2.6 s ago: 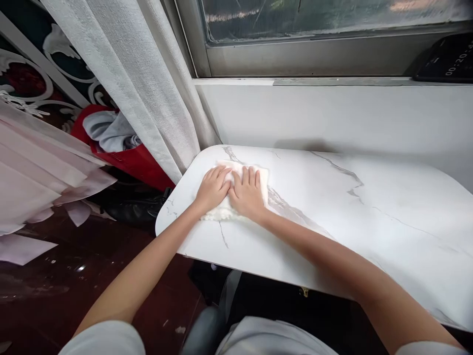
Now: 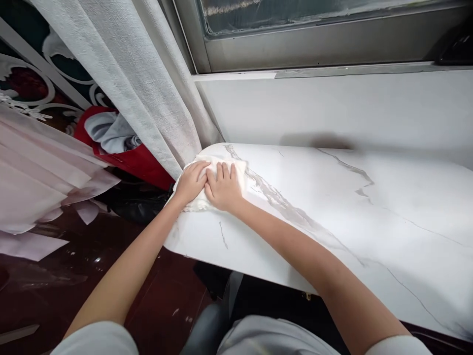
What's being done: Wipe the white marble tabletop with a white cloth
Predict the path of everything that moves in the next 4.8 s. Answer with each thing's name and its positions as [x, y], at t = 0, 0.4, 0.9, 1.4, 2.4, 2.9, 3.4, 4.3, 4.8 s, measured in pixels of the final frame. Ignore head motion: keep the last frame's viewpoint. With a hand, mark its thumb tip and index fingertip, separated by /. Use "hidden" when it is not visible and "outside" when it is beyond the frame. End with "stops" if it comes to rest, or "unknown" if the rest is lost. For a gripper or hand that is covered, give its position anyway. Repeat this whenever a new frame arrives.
white cloth with scalloped edges: [211, 184] [203, 223] [230, 225] [246, 162] [276, 177] [291, 257] [335, 247] [331, 164] [363, 182]
left hand: [207, 173]/[211, 165] [198, 210]/[203, 198] [224, 209]/[230, 196] [239, 152]/[244, 148] [274, 166]/[276, 158] [290, 238]/[291, 219] [338, 234]/[334, 211] [334, 150]/[329, 145] [364, 169]/[355, 159]
right hand: [206, 185]/[208, 169] [198, 228]/[200, 204] [227, 228]/[225, 204] [242, 161]/[240, 152] [278, 176]/[275, 163] [296, 260]/[285, 227] [343, 231]/[333, 209] [342, 148]/[329, 143] [371, 167]/[356, 159]

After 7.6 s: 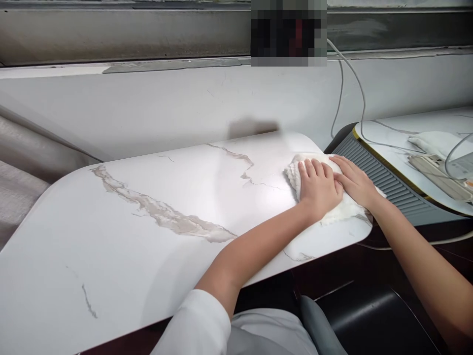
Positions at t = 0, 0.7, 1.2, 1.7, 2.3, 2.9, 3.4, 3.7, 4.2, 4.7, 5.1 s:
white cloth with scalloped edges: [330, 188] [336, 223] [295, 204] [265, 154] [241, 154] [247, 182] [249, 238] [237, 256] [215, 227] [213, 173] [205, 162]
left hand: [336, 179]/[322, 163] [341, 220]/[328, 194] [296, 197]/[288, 177] [264, 144]/[262, 137] [236, 143]/[238, 137] [244, 175]/[240, 160] [253, 231]/[248, 204] [237, 246]/[236, 218] [215, 210]/[214, 194] [205, 158]/[206, 153] [198, 148]/[199, 144]
right hand: [334, 172]/[327, 160] [342, 209]/[332, 190] [296, 186]/[289, 173] [266, 140]/[262, 133] [241, 139]/[240, 132] [247, 167]/[243, 156] [253, 222]/[245, 203] [234, 241]/[227, 217] [212, 215]/[208, 199] [215, 156]/[215, 146] [208, 148]/[209, 141]

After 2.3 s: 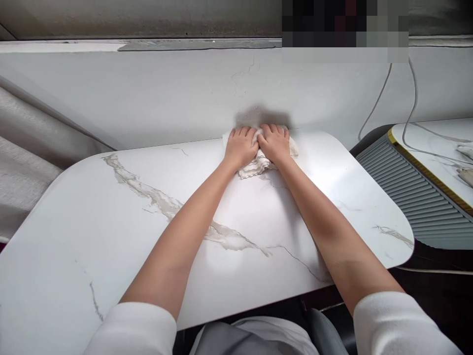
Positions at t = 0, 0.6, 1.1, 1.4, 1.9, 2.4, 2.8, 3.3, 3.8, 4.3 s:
white cloth with scalloped edges: [259, 152] [266, 184] [269, 249] [256, 269] [231, 232] [229, 171] [220, 158] [190, 156] [187, 207] [154, 298]
left hand: [257, 140]/[258, 133] [264, 176]/[260, 158] [275, 242]/[269, 210] [256, 258]/[255, 224] [232, 214]/[231, 195] [223, 154]/[223, 149] [215, 142]/[216, 138] [182, 143]/[185, 139] [183, 191]/[188, 178] [142, 277]/[156, 246]
right hand: [262, 135]/[260, 128] [268, 168]/[263, 155] [278, 233]/[266, 209] [256, 254]/[247, 223] [231, 221]/[225, 200] [233, 152]/[233, 142] [226, 143]/[226, 136] [191, 146]/[194, 137] [190, 200]/[193, 176] [149, 300]/[149, 254]

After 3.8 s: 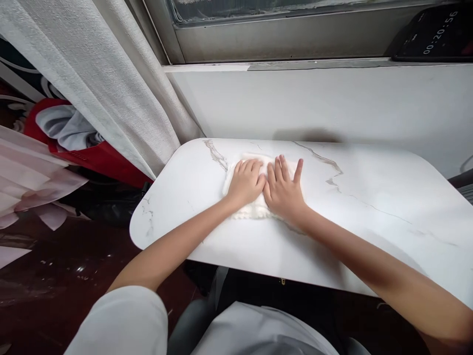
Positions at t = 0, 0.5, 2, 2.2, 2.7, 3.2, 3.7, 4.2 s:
white cloth with scalloped edges: [258, 187] [236, 240] [218, 150] [205, 151] [190, 178] [167, 227] [183, 189] [200, 154]
left hand: [260, 174]/[262, 166] [233, 222]/[239, 207] [213, 139]/[220, 136] [201, 142]/[207, 137] [185, 166]/[191, 160] [158, 211]/[167, 202] [180, 176]/[188, 168] [198, 145]/[203, 138]
right hand: [265, 182]/[268, 165] [234, 240]/[236, 210] [226, 141]/[226, 136] [211, 143]/[213, 139] [192, 171]/[197, 159] [159, 228]/[162, 204] [182, 182]/[185, 167] [200, 149]/[202, 141]

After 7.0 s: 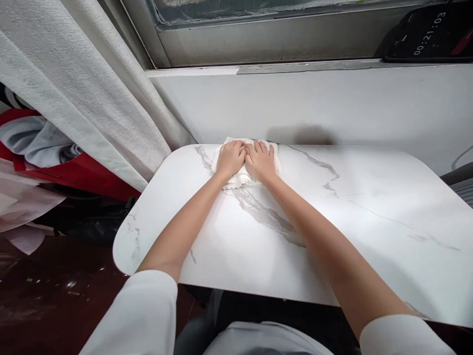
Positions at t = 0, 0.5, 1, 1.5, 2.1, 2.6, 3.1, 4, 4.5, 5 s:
white cloth with scalloped edges: [245, 163] [268, 155] [274, 170] [300, 242] [348, 258] [315, 187] [320, 161] [360, 204] [409, 275] [460, 283]
left hand: [242, 150]/[247, 148] [264, 141]/[267, 143] [272, 155]/[274, 152] [294, 222]/[295, 204] [347, 244]/[342, 218] [315, 172]/[318, 166] [322, 148]/[318, 145] [366, 193]/[357, 177] [436, 273]/[399, 226] outside/[461, 240]
right hand: [249, 154]/[245, 147] [273, 145]/[267, 139] [281, 163]/[275, 151] [302, 234]/[292, 208] [353, 255]/[339, 221] [323, 180]/[314, 166] [329, 148]/[318, 144] [370, 190]/[357, 175] [424, 255]/[396, 223] outside/[452, 228]

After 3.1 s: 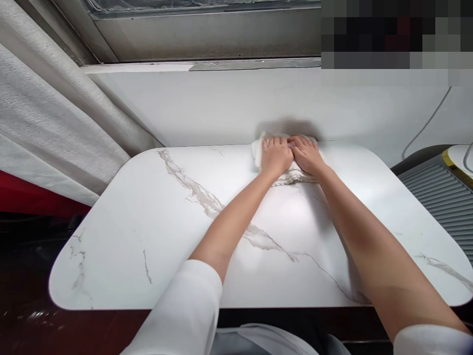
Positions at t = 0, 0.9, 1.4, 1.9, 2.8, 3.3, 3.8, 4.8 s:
white cloth with scalloped edges: [287, 159] [322, 199] [360, 264] [402, 264] [359, 178] [347, 164] [373, 190] [384, 274]
left hand: [287, 146]/[285, 142] [325, 188]/[318, 173] [379, 260]/[352, 218] [414, 243]/[402, 225] [365, 161]/[359, 154] [352, 147]/[347, 144] [380, 175]/[371, 163] [395, 261]/[383, 228]
right hand: [294, 146]/[285, 142] [329, 184]/[319, 171] [372, 244]/[350, 215] [420, 246]/[396, 215] [368, 161]/[362, 149] [356, 146]/[353, 138] unknown

